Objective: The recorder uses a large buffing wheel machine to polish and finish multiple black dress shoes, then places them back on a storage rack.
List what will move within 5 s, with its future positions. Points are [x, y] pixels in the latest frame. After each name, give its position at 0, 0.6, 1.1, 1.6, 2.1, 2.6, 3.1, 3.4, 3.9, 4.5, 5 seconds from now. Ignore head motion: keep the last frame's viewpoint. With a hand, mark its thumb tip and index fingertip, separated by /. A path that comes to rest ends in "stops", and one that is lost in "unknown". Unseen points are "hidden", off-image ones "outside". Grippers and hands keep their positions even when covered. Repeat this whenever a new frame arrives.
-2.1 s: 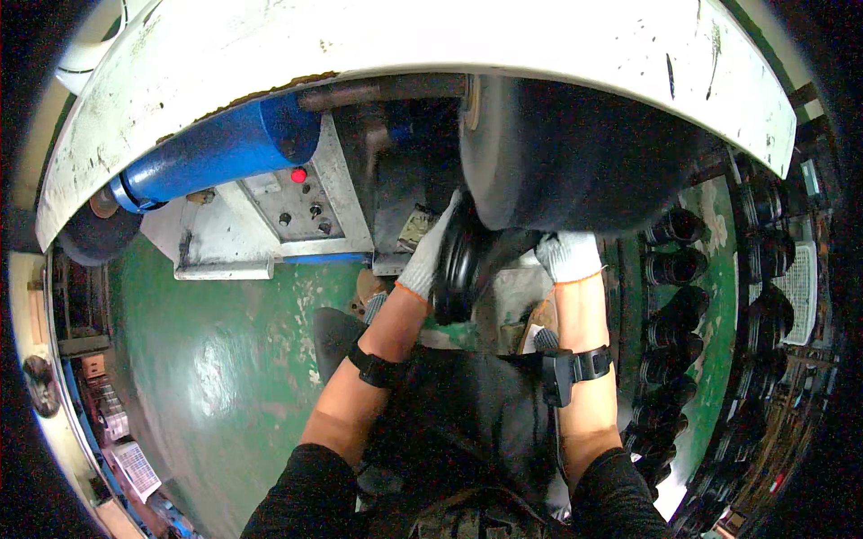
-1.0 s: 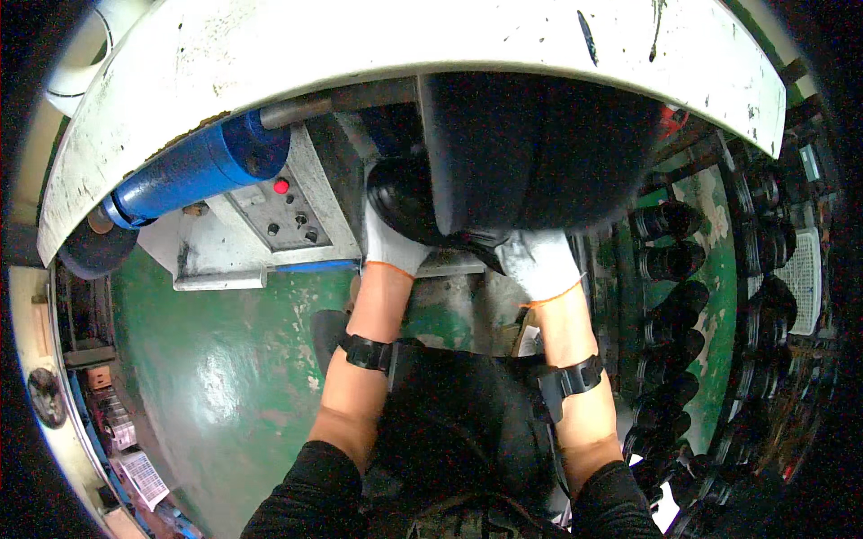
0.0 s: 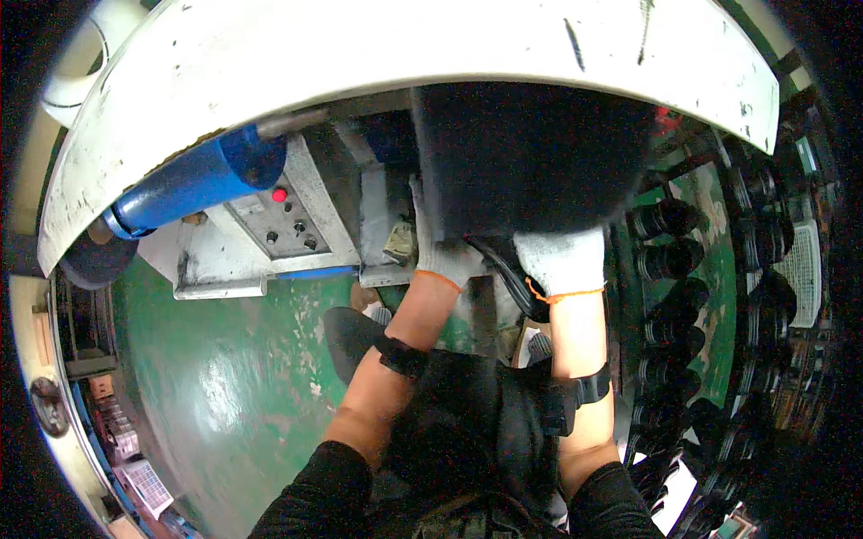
black dress shoe: [506, 263] [527, 265] [508, 258] [521, 294] [591, 411] hidden hidden hidden hidden hidden hidden
black dress shoe: hidden hidden hidden hidden hidden hidden hidden hidden [527, 333] [487, 306] [468, 261]
left hand: [426, 196]/[452, 174] [524, 213]/[510, 177] [448, 194]/[494, 181] [458, 214]/[538, 223] [517, 272]/[580, 308] [540, 274]/[570, 285] [537, 271]/[559, 280] [543, 276]/[563, 282] [490, 261]/[547, 266] [427, 233]/[488, 223] [405, 177]/[457, 170]
right hand: [518, 210]/[522, 173] [542, 203]/[551, 168] [564, 260]/[543, 254] [504, 342]/[517, 315] [554, 497]/[579, 497] unknown

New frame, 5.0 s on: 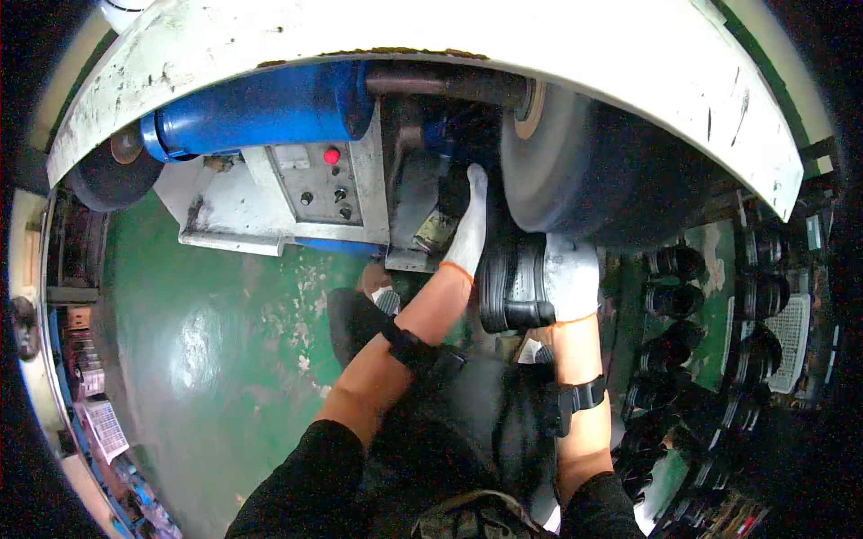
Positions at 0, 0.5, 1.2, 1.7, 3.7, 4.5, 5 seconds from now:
black dress shoe: [512, 263] [505, 243] [493, 273] [503, 282] [557, 279] [530, 271] [559, 279]
left hand: [482, 169]/[525, 176] [472, 162]/[497, 161] [472, 174]/[493, 196] [495, 185]/[520, 196] [523, 199]/[549, 191] [499, 198]/[526, 185] [520, 213]/[559, 218]

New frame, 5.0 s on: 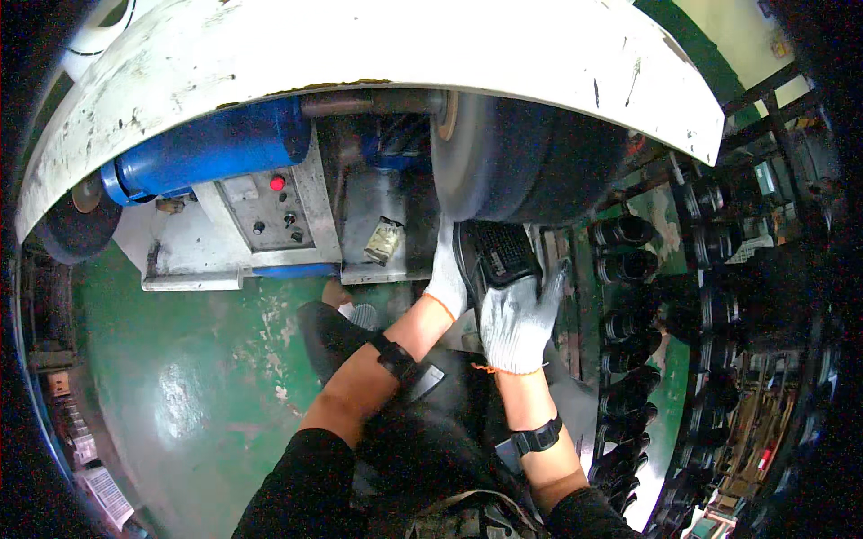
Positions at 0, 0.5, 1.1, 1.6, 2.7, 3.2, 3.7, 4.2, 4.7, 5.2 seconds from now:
black dress shoe: [496, 263] [536, 311] hidden [803, 141] hidden hidden hidden hidden hidden hidden
black dress shoe: [704, 198] [704, 198] [704, 198] [704, 198] [483, 301] [485, 284] [467, 246] [447, 240] [446, 254] [451, 276]
left hand: [447, 209]/[487, 207] [509, 237]/[557, 249] [535, 269]/[565, 291] [525, 270]/[550, 284] [447, 252]/[480, 260] [439, 218]/[483, 220] [413, 166]/[451, 169] [403, 182]/[430, 174] [407, 194]/[418, 203] [412, 184]/[421, 196]
right hand: [559, 263]/[507, 231] [511, 416]/[518, 392] [824, 247]/[831, 228] unknown

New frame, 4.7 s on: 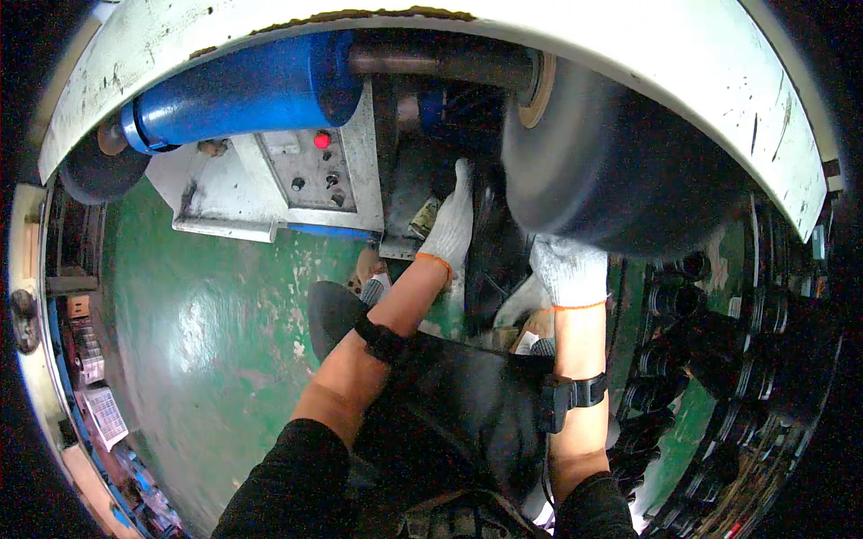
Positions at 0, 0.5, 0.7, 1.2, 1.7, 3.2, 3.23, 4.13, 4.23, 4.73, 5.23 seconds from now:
black dress shoe: [496, 249] [497, 274] [500, 270] [519, 246] [508, 224] [548, 277] [546, 277] [559, 308] [550, 313] [679, 360] [774, 246]
left hand: [466, 175]/[476, 186] [474, 167]/[481, 180] [487, 177]/[502, 187] [548, 237]/[550, 198] [475, 171]/[505, 160] [506, 188]/[535, 179] [499, 189]/[527, 177] [529, 225]/[573, 239] [528, 227]/[574, 240] [568, 283]/[605, 317] [558, 274]/[587, 297]
right hand: [545, 223]/[552, 197] [559, 233]/[561, 203] [557, 232]/[562, 199] [575, 236]/[580, 207] [565, 239]/[568, 212] [591, 222]/[601, 189] [588, 221]/[597, 188] [550, 345]/[550, 320] [507, 388]/[535, 350] [623, 424]/[646, 428] [762, 246]/[789, 233]

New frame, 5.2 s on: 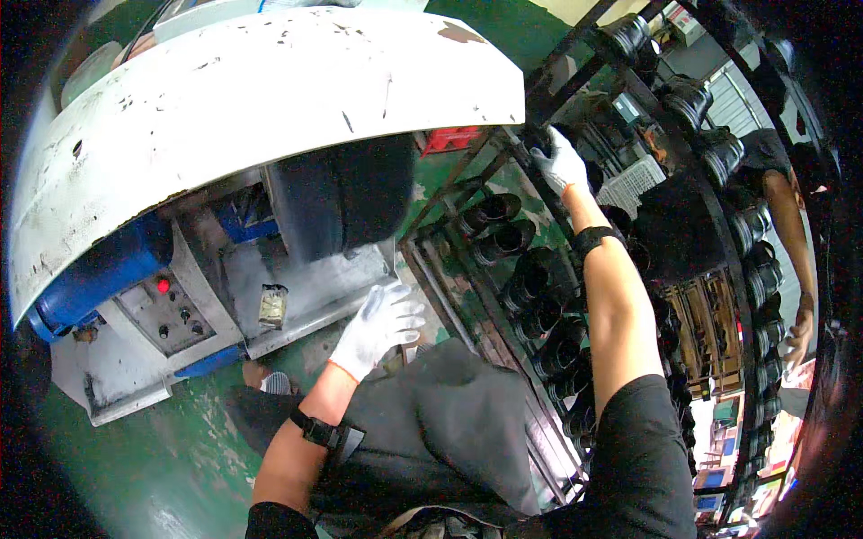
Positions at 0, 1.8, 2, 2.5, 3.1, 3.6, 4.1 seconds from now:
black dress shoe: [585, 179] [291, 308] [307, 287] [303, 266] [317, 301] [305, 293] [325, 278]
left hand: [371, 289]/[407, 290] [274, 251]/[321, 236] [271, 243]/[289, 239] [269, 252]/[287, 241] [268, 251]/[295, 256] [294, 263]/[315, 245] [317, 260]/[324, 243]
right hand: [532, 152]/[553, 124] [345, 277]/[341, 265] [363, 263]/[355, 252] [347, 264]/[343, 253] [359, 267]/[352, 247] [378, 250]/[368, 229] [379, 256]/[368, 233]

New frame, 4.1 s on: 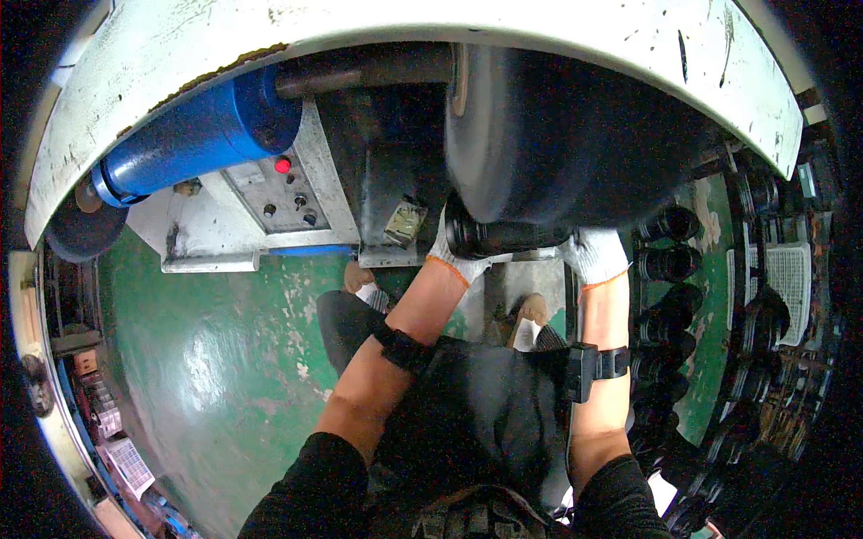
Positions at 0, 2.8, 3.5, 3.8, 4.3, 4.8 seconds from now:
black dress shoe: [499, 236] [540, 245] [625, 323] [740, 276] [757, 254] [768, 249]
left hand: [482, 192]/[495, 176] [482, 178]/[523, 171] [510, 224]/[564, 236] [512, 225]/[558, 242] [517, 235]/[554, 247] [528, 245]/[559, 256]
right hand: [554, 219]/[552, 188] [606, 249]/[579, 252] [659, 343]/[652, 321] [780, 264]/[782, 256] [783, 261]/[786, 252] [755, 235]/[764, 253]

